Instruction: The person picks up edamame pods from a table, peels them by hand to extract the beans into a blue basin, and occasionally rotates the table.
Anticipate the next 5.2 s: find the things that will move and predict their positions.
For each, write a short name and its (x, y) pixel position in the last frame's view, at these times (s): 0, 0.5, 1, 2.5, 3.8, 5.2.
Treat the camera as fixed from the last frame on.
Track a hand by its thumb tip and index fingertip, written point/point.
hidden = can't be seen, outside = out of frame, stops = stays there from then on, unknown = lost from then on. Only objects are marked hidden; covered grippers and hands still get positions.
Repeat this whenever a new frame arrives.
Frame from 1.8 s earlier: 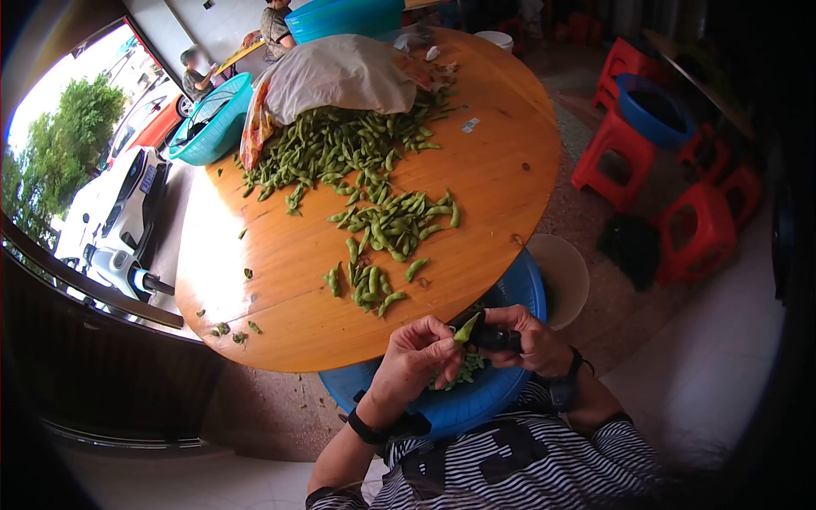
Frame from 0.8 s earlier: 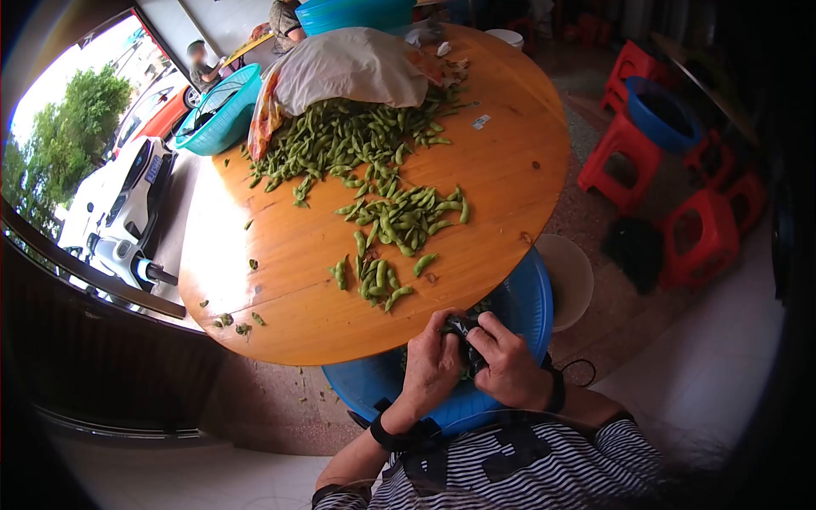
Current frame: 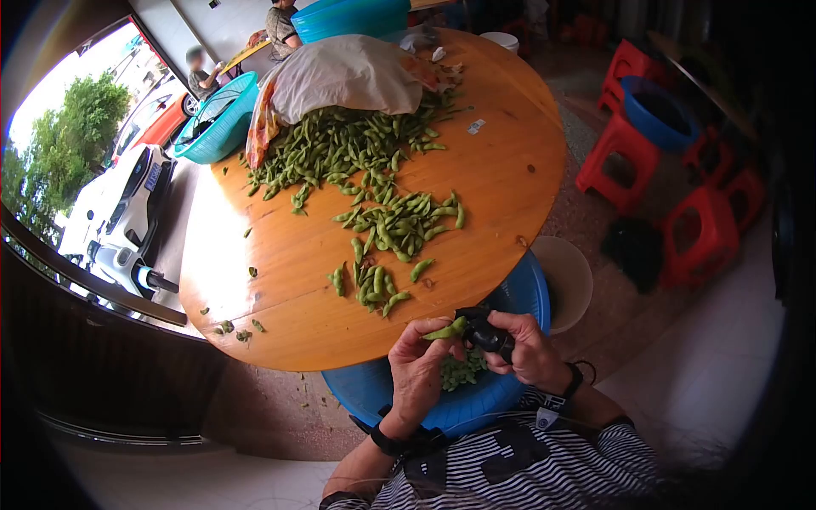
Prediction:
green edamame pod: (396, 301) (396, 301) (396, 301) (396, 301) (456, 307) (456, 363)
left hand: (449, 333)/(451, 324) (450, 339)/(450, 327) (451, 343)/(449, 330) (457, 349)/(448, 333) (448, 319)/(444, 317) (450, 343)/(449, 343)
right hand: (496, 341)/(471, 341) (499, 347)/(469, 342) (502, 350)/(473, 347) (492, 369)/(473, 342) (496, 332)/(462, 324) (494, 360)/(463, 360)

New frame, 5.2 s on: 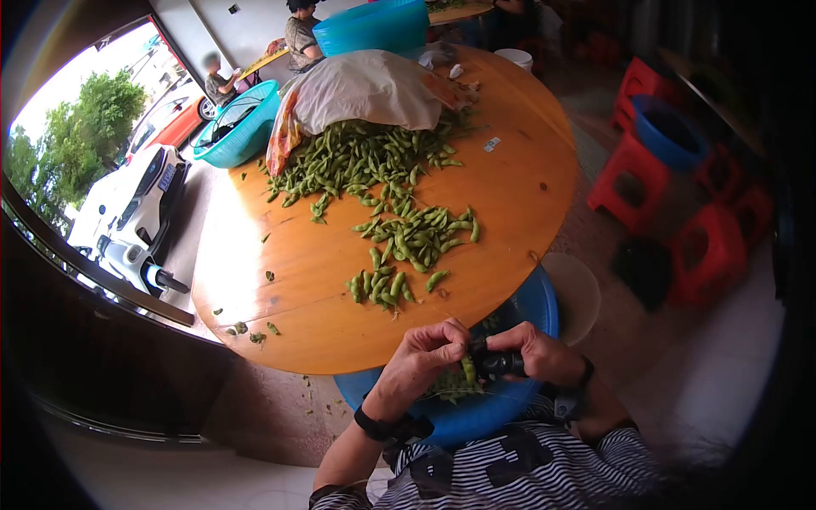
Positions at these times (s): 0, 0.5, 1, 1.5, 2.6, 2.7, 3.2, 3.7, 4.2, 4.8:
green edamame pod: (468, 367) (466, 345) (464, 323) (470, 322) hidden hidden hidden hidden hidden hidden
green edamame pod: (436, 279) (436, 279) (436, 279) (436, 279) (480, 305) (480, 314) (479, 328) (476, 328) (466, 332) (460, 338)
left hand: (464, 348)/(462, 348) (461, 339)/(462, 328) (464, 328)/(472, 313) (468, 329)/(479, 336) (466, 314)/(467, 310) (469, 324)/(469, 323) (472, 334)/(473, 335) (471, 340)/(474, 338) (474, 341)/(470, 337) (449, 347)/(453, 339)
right hand: (504, 367)/(474, 365) (507, 358)/(483, 338) (501, 355)/(486, 332) (508, 352)/(487, 336) (529, 338)/(500, 326) (518, 343)/(491, 336) (513, 344)/(484, 334) (506, 349)/(482, 344) (492, 345)/(474, 342) (499, 356)/(467, 344)

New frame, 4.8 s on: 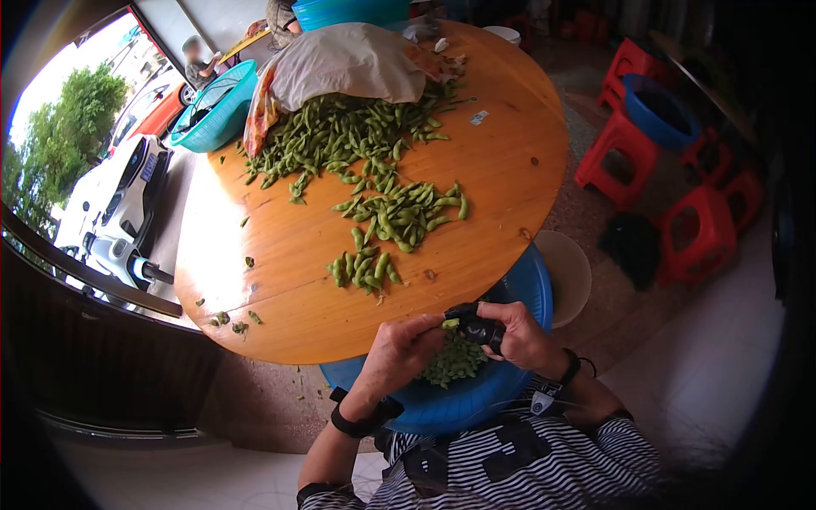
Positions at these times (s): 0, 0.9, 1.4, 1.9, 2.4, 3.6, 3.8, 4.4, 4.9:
green edamame pod: (450, 324) (502, 287) hidden hidden hidden hidden hidden hidden hidden
green edamame pod: (463, 207) (463, 207) (461, 196) (479, 278) (463, 299) (454, 313) (454, 313) (450, 322) hidden
left hand: (438, 333)/(442, 325) (448, 339)/(446, 320) (462, 211)/(455, 212) (468, 287)/(466, 282) (457, 314)/(452, 314) (454, 322)/(458, 314) (451, 317)/(459, 314) (450, 324)/(458, 318) (398, 280)/(389, 278)
right hand: (492, 342)/(458, 330) (536, 305)/(512, 280) (603, 274)/(599, 255) (523, 311)/(490, 295) (504, 322)/(469, 308) (493, 333)/(464, 320) (495, 336)/(465, 321) (493, 345)/(474, 321) (604, 288)/(593, 259)

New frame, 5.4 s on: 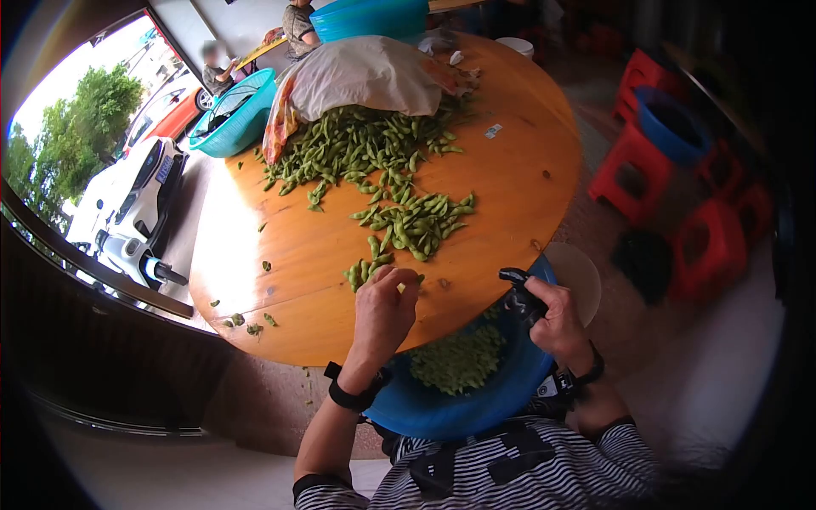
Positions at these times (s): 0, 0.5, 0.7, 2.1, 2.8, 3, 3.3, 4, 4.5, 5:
green edamame pod: (418, 278) (465, 311) (467, 313) hidden (482, 330) (482, 331) (483, 328) (486, 322) hidden hidden
left hand: (413, 286)/(411, 277) (458, 315)/(462, 311) (459, 315)/(461, 311) (458, 335)/(462, 324) (470, 335)/(479, 325) (474, 335)/(481, 326) (475, 331)/(482, 327) (472, 335)/(471, 329) (483, 335)/(486, 336) (479, 331)/(487, 339)
right hand: (539, 315)/(518, 294) (503, 337)/(471, 320) (503, 337)/(472, 320) (511, 351)/(494, 335) (515, 320)/(489, 332) (523, 327)/(495, 334) (510, 340)/(491, 333) (522, 340)/(504, 311) (511, 351)/(498, 328) (516, 355)/(498, 327)

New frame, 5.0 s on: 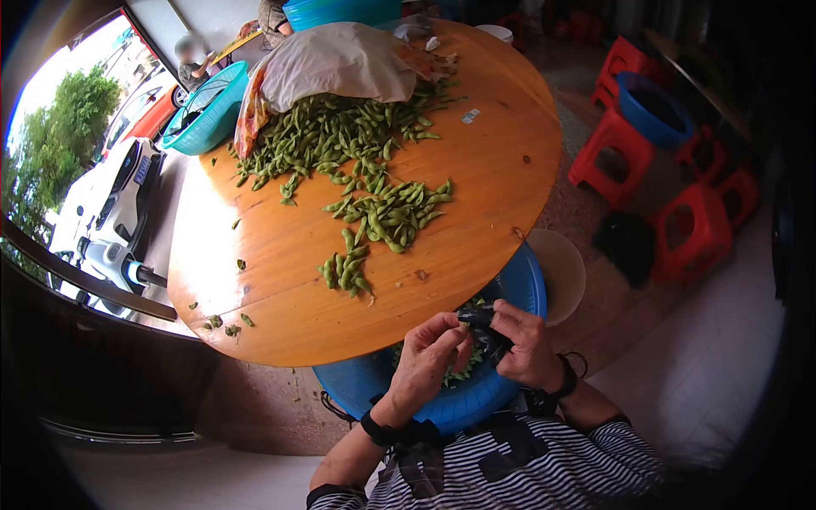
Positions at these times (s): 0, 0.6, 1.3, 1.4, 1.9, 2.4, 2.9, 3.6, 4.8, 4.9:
green edamame pod: hidden hidden hidden hidden (447, 321) (453, 325) (459, 334) (451, 331) (450, 338) (450, 339)
left hand: (461, 325)/(470, 333) (407, 344)/(415, 329) (420, 350)/(425, 344) (425, 355)/(429, 350) (446, 338)/(442, 332) (445, 336)/(439, 339) (464, 343)/(452, 327) (455, 342)/(449, 330) (452, 340)/(454, 334) (454, 341)/(458, 331)
right hand: (501, 349)/(480, 320) (605, 284)/(594, 251) (570, 293)/(551, 270) (560, 296)/(541, 277) (491, 346)/(461, 343) (491, 340)/(461, 342) (492, 345)/(467, 336) (501, 346)/(468, 331) (495, 355)/(478, 344) (494, 356)/(477, 343)

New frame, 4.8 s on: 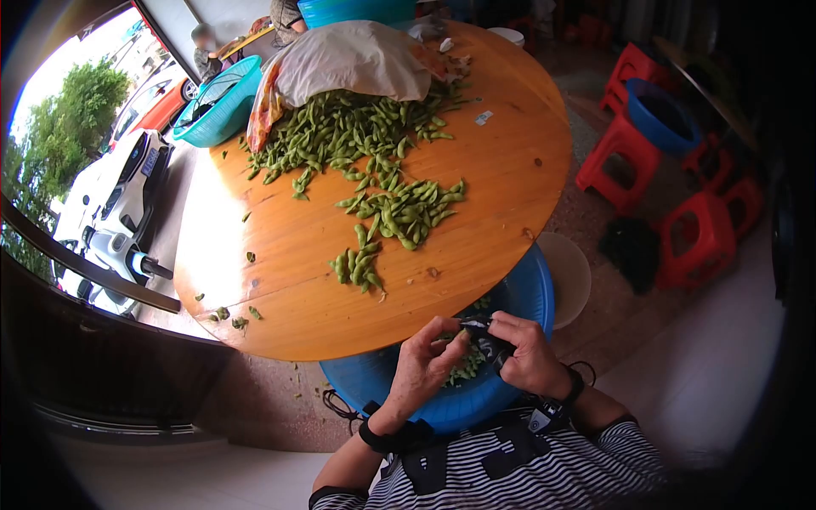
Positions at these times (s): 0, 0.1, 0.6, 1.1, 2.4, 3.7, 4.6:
green edamame pod: hidden hidden hidden hidden hidden (360, 262) (451, 307)
left hand: (462, 337)/(464, 331) (465, 338)/(468, 329) (461, 348)/(467, 331) (362, 286)/(370, 276) (457, 334)/(455, 340) (378, 288)/(371, 282) (440, 322)/(437, 313)
right hand: (504, 353)/(488, 341) (503, 354)/(488, 340) (519, 340)/(497, 328) (607, 288)/(596, 261) (499, 341)/(468, 336) (579, 283)/(572, 254) (501, 332)/(465, 312)

